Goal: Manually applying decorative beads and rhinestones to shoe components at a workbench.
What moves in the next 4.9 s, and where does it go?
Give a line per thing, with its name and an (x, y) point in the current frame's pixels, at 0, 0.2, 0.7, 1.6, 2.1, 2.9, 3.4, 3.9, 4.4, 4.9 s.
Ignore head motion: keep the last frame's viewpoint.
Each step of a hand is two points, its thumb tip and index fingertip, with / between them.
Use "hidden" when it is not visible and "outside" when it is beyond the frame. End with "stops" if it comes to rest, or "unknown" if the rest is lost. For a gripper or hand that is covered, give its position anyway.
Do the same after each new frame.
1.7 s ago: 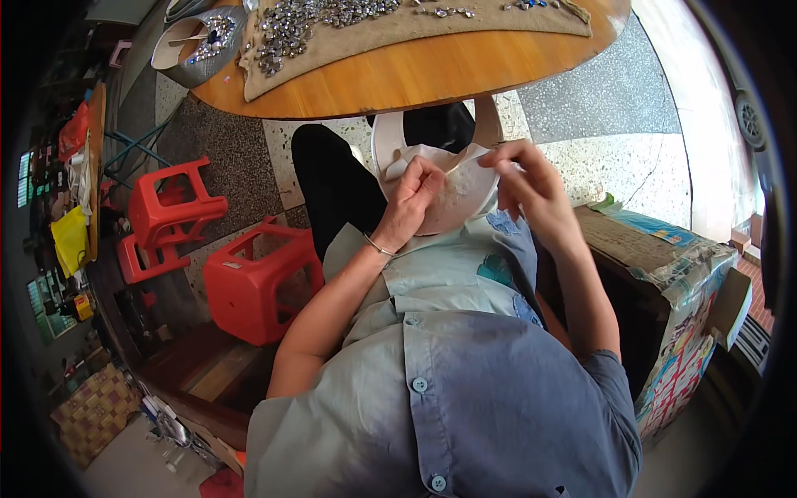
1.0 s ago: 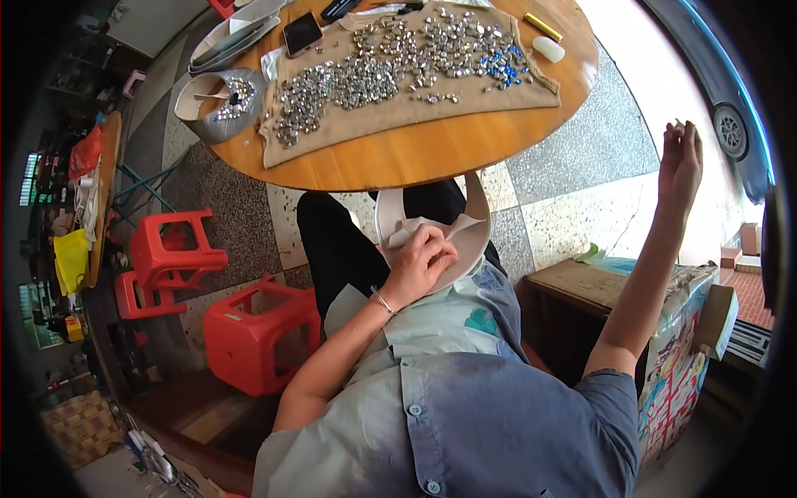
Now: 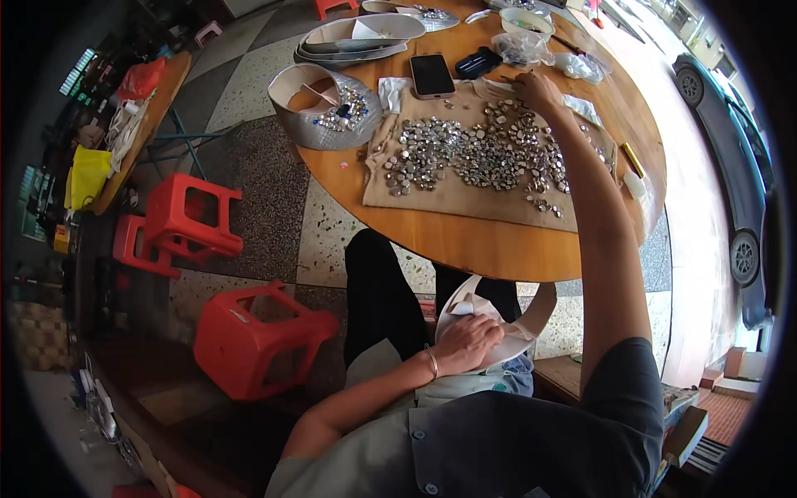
silver visor with rhinestone cluster: (488, 326) (493, 326) (486, 327) (485, 335) (484, 326) (286, 124) (320, 100) stops
dark thread snips: (503, 82) (542, 60) (503, 344) (498, 337) (501, 334) (378, 42) (506, 89) (561, 106) (595, 129) (595, 129)
needle and thread: hidden hidden hidden hidden hidden hidden hidden hidden (446, 254) (515, 308)
left hand: (493, 341)/(492, 338) (500, 341)/(498, 338) (499, 318)/(496, 319) (500, 311)/(496, 315) (501, 298)/(498, 302) (450, 319)/(448, 322) (447, 314)/(446, 316) (451, 330)/(449, 327) (272, 272)/(269, 266) (388, 325)/(386, 321)
right hand: (516, 77)/(516, 74) (536, 68)/(533, 62) (506, 351)/(505, 343) (508, 342)/(513, 345) (499, 369)/(500, 346) (339, 57)/(342, 66) (498, 89)/(500, 88) (547, 120)/(549, 101) (632, 242)/(625, 241) (710, 253)/(710, 238)

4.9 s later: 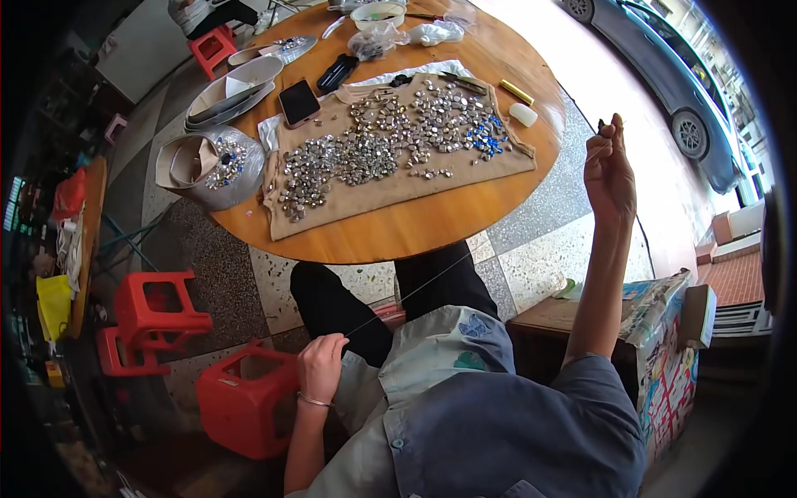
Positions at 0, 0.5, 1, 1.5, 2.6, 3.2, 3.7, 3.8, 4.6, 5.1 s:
silver visor with a few pearls: (237, 87) (237, 87) (237, 87) (237, 87) (237, 87) (237, 87) (228, 56) (225, 91) (362, 296) (321, 322)
needle and thread: (436, 276) (433, 270) (433, 283) (455, 297) hidden hidden hidden hidden hidden hidden
left hand: (344, 340)/(341, 337) (339, 332)/(333, 331) (349, 335)/(337, 340) (410, 322)/(391, 327) (258, 289)/(273, 293) (305, 303)/(312, 304) (282, 286)/(268, 283) (283, 253)/(219, 249) (283, 278)/(312, 258) (251, 342)/(278, 292)
right hand: (622, 134)/(614, 120) (639, 136)/(634, 118) (656, 136)/(652, 109) (700, 149)/(697, 133) (456, 16)/(456, 18) (294, 71)/(281, 56) (231, 35)/(223, 32) (230, 91)/(222, 87) (500, 112)/(488, 91) (363, 327)/(326, 309)

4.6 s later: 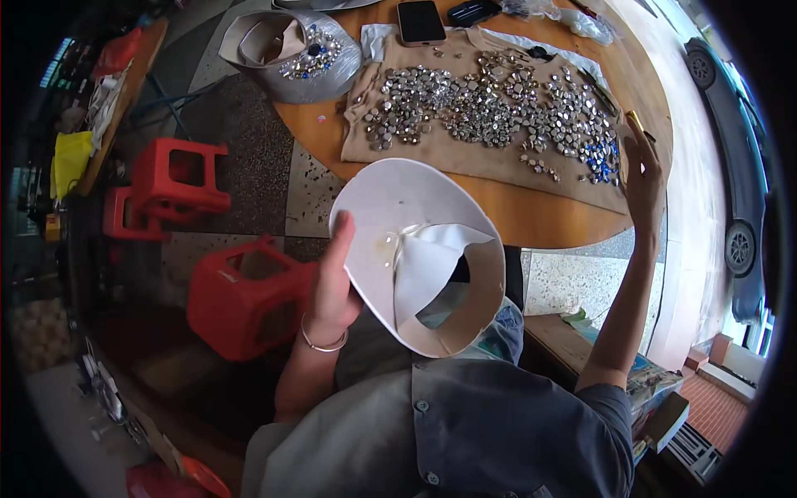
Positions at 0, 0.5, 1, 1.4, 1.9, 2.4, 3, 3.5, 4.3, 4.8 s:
silver visor with a few pearls: (417, 255) (368, 282) (475, 290) (482, 275) (472, 260) (477, 265) (490, 279) (497, 273) (489, 261) (474, 251)
left hand: (345, 212)/(381, 196) (287, 283)/(337, 230) (435, 266)/(454, 260) (449, 256)/(461, 250) (437, 251)/(450, 251) (444, 255)/(452, 249) (458, 265)/(468, 264) (461, 272)/(469, 257) (453, 268)/(459, 256) (441, 260)/(448, 253)
right hand: (628, 142)/(626, 116) (418, 301)/(395, 280) (464, 286)/(455, 264) (482, 261)/(477, 235) (459, 278)/(456, 254) (468, 281)/(463, 258) (526, 255)/(532, 231) (472, 280)/(464, 256) (471, 273)/(470, 248) (457, 274)/(450, 253)

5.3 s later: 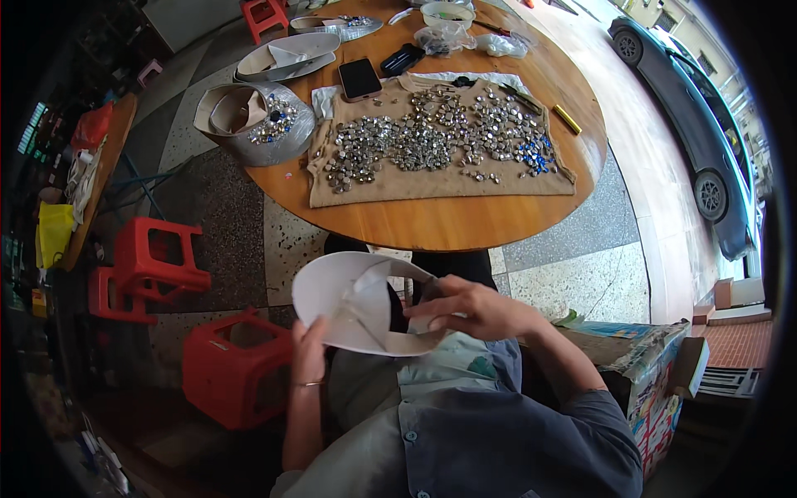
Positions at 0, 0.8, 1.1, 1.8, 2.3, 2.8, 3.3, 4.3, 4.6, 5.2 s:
silver visor with a few pearls: (364, 303) (318, 324) (327, 311) (329, 309) (333, 313) (336, 315) (346, 321) (344, 318) (343, 332) (313, 320)
left hand: (320, 316)/(321, 306) (357, 335)/(350, 322) (351, 316)/(321, 299) (320, 314)/(316, 304) (328, 317)/(313, 312) (325, 313)/(317, 312) (326, 325)/(313, 319) (343, 299)/(339, 292) (351, 307)/(344, 303) (332, 297)/(309, 288)
right hand: (440, 318)/(417, 305) (452, 297)/(435, 296) (423, 271)/(417, 269) (431, 285)/(437, 277) (448, 278)/(444, 276) (452, 277)/(451, 278) (448, 281)/(453, 280) (534, 38)/(531, 36) (512, 30)/(509, 30) (517, 36)/(517, 31)

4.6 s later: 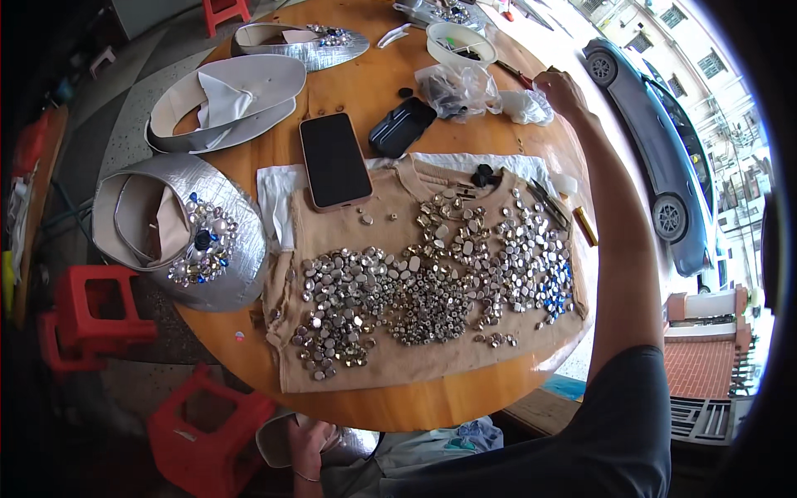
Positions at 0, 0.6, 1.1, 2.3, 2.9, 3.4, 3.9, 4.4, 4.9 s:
silver visor with a few pearls: (324, 442) (294, 444) (306, 444) (362, 487) (375, 480) (370, 484) (375, 481) (367, 477) (375, 484)
left hand: (329, 417)/(318, 407) (310, 417)/(282, 405) (318, 421)/(314, 414) (355, 493)/(356, 474) outside/(394, 483) outside/(387, 487) outside/(372, 472) outside/(373, 477) outside/(380, 491)
right hand: (542, 85)/(537, 83) (548, 94)/(549, 89) (552, 104)/(547, 102) (656, 388)/(652, 380) (430, 440)/(422, 438) (422, 438)/(411, 436) (441, 438)/(428, 436) (431, 455)/(418, 452) (421, 486)/(405, 484)

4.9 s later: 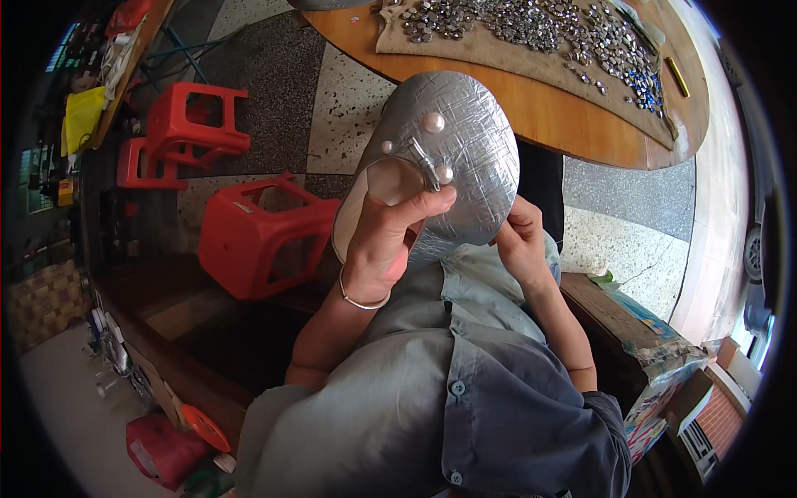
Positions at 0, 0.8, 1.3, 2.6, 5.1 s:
silver visor with a few pearls: (433, 164) (431, 167) (433, 161) (432, 164) (101, 236)
left hand: (451, 194)/(437, 167) (448, 196)/(438, 167) (456, 196)/(449, 155) (445, 199)/(439, 157) (96, 240)/(99, 230)
right hand: (483, 213)/(466, 202) (474, 213)/(460, 203) (471, 209)/(465, 188) (469, 215)/(463, 214) (502, 208)/(494, 197)

